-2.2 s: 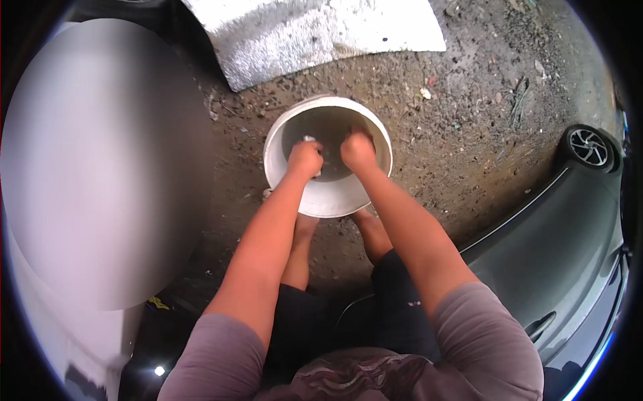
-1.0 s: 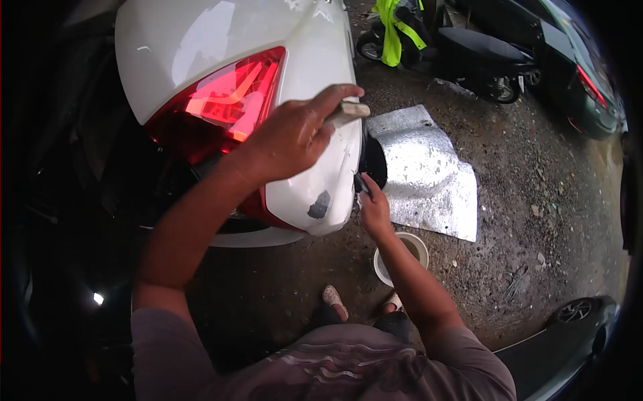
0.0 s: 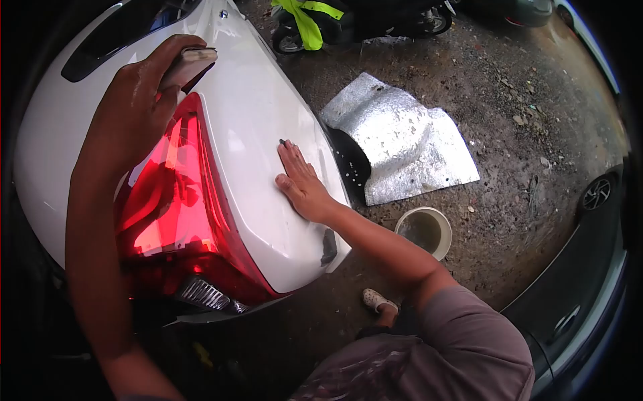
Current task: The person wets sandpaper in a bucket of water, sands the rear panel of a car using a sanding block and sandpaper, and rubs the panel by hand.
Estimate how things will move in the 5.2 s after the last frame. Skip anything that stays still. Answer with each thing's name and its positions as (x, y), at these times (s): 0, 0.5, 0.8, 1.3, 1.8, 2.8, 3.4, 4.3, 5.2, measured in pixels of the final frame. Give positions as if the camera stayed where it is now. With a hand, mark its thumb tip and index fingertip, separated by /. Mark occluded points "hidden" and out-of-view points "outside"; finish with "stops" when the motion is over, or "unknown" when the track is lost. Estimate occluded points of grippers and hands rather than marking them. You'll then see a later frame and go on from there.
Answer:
beige sanding block: (187, 70) (186, 79) (192, 82) (192, 84) (186, 89) (184, 80) (183, 84) (186, 97) (175, 106)
dark folded sandpaper: (287, 150) (282, 132) (287, 145) (279, 130) (278, 151) (299, 184) (286, 137) (283, 87) (286, 83)
left hand: (164, 89)/(193, 48) (172, 95)/(198, 54) (182, 95)/(206, 59) (188, 98)/(205, 60) (183, 99)/(193, 64) (178, 99)/(197, 58) (179, 101)/(195, 62) (193, 109)/(192, 79) (185, 113)/(178, 88)
right hand: (277, 186)/(283, 152) (272, 165)/(276, 132) (279, 182)/(281, 146) (270, 164)/(271, 132) (274, 189)/(272, 154) (308, 210)/(297, 177) (268, 168)/(282, 138) (266, 90)/(282, 85) (269, 85)/(284, 83)

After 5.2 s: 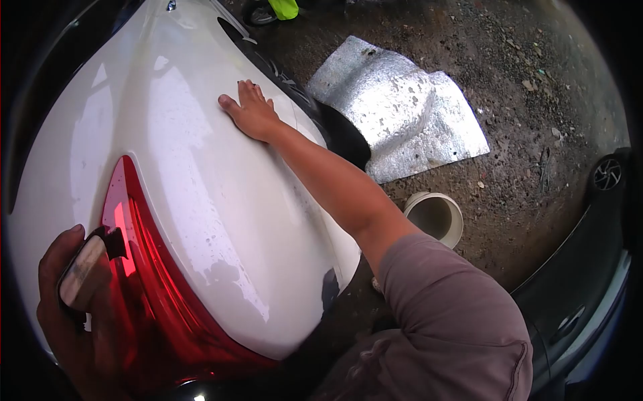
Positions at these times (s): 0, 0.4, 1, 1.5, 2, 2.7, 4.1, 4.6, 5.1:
beige sanding block: (85, 275) (90, 279) (83, 284) (90, 283) (96, 273) (94, 270) (105, 269) stops
dark folded sandpaper: (246, 87) (273, 153) (270, 121) (285, 140) (292, 145) (293, 125) (295, 144) (293, 129) (288, 118)
left hand: (99, 284)/(77, 232) (100, 288)/(73, 233) (92, 288)/(66, 236) (105, 285)/(71, 238) (106, 283)/(67, 236) (96, 275)/(62, 234) (103, 276)/(67, 235) (101, 272)/(65, 224) (102, 277)/(65, 233)
right hand: (220, 100)/(244, 85) (256, 186)/(273, 148) (251, 140)/(269, 116) (268, 161)/(284, 137) (273, 164)/(290, 141) (276, 130)/(291, 119) (283, 163)/(294, 138) (277, 135)/(292, 120) (272, 131)/(286, 115)

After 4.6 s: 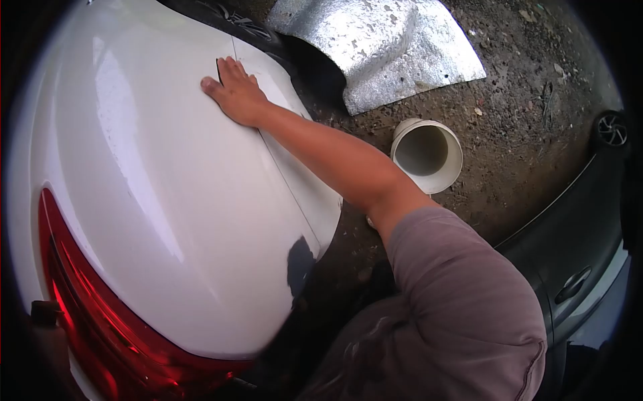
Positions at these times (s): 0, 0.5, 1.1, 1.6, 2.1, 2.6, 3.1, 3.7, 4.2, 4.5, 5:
beige sanding block: hidden hidden (57, 345) (60, 348) hidden (64, 354) (61, 342) hidden (394, 190) (440, 213) (482, 175)
dark folded sandpaper: (225, 69) (215, 58) (215, 80) (195, 59) (181, 47) (177, 132) (184, 103) (211, 115) (367, 318) (390, 358) (503, 191)
right hand: (201, 84)/(225, 59) (192, 82)/(217, 56) (193, 107)/(218, 72) (170, 77)/(199, 48) (154, 76)/(185, 46) (184, 218)/(183, 139) (188, 184)/(179, 120) (205, 122)/(204, 110) (367, 316)/(354, 313) (390, 363)/(374, 346) (514, 197)/(500, 184)

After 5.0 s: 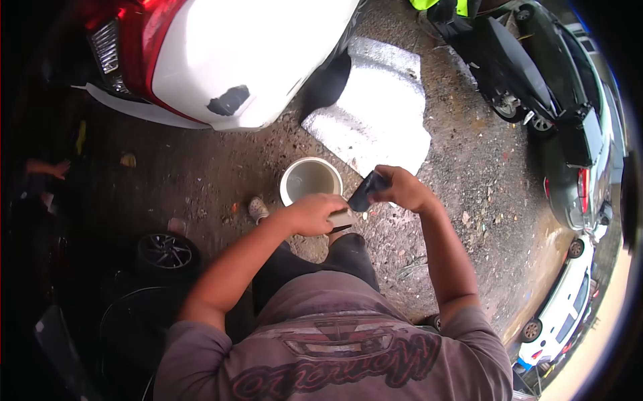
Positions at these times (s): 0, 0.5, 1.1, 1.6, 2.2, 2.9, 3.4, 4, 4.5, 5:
beige sanding block: (341, 220) (309, 202) (307, 192) (306, 185) stops
dark folded sandpaper: (368, 190) (355, 208) (327, 173) (298, 139) (336, 150) (385, 174) (397, 176) (401, 179) (400, 166) (364, 56)
left hand: (330, 223)/(346, 211) (307, 202)/(308, 195) (299, 193)/(295, 184) (286, 157)/(291, 145) (314, 46)/(330, 21) (282, 119)/(255, 97) (321, 71)/(297, 51) (348, 49)/(334, 24) (323, 60)/(320, 53) unknown
right hand: (372, 199)/(369, 187) (360, 210)/(354, 204) (317, 192)/(318, 193) (308, 135)/(300, 135) (342, 155)/(336, 142) (392, 176)/(385, 167) (403, 179)/(397, 169) (406, 182)/(402, 173) (405, 167)/(400, 161) (368, 61)/(368, 48)

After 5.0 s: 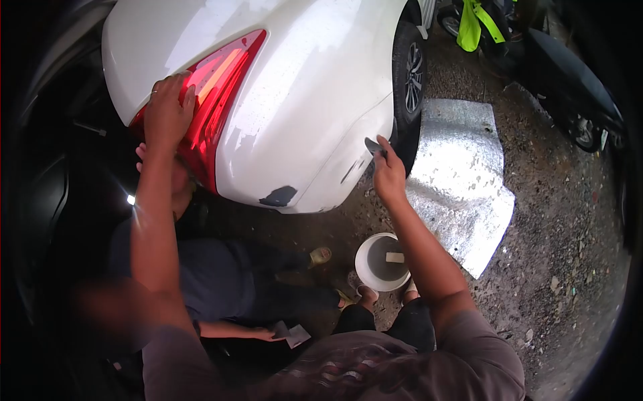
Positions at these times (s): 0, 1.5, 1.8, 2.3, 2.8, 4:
dark folded sandpaper: (375, 148) (283, 104) (253, 136) (262, 85) (241, 132) (261, 125)
left hand: (191, 89)/(187, 72) (176, 36)/(177, 22) (176, 39)/(178, 26) (176, 43)/(176, 33) (167, 42)/(170, 39) (257, 201)/(227, 168)
right hand: (377, 153)/(379, 138) (248, 132)/(280, 100) (223, 178)/(244, 136) (237, 115)/(262, 80) (221, 172)/(237, 130) (257, 166)/(252, 127)

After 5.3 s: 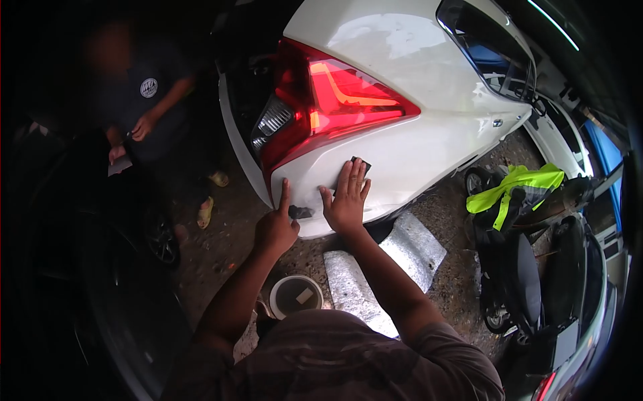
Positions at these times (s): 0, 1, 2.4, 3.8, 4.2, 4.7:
dark folded sandpaper: (357, 170) (364, 153) (363, 159) (404, 148) (403, 149) hidden
left hand: (294, 225)/(282, 179) (292, 226)/(282, 181) (304, 130)/(310, 100) (317, 109)/(312, 67) (321, 108)/(315, 67) (326, 112)/(315, 65)
right hand: (323, 188)/(350, 162) (325, 173)/(356, 147) (329, 180)/(357, 152) (391, 139)/(411, 140) (386, 140)/(409, 140) unknown

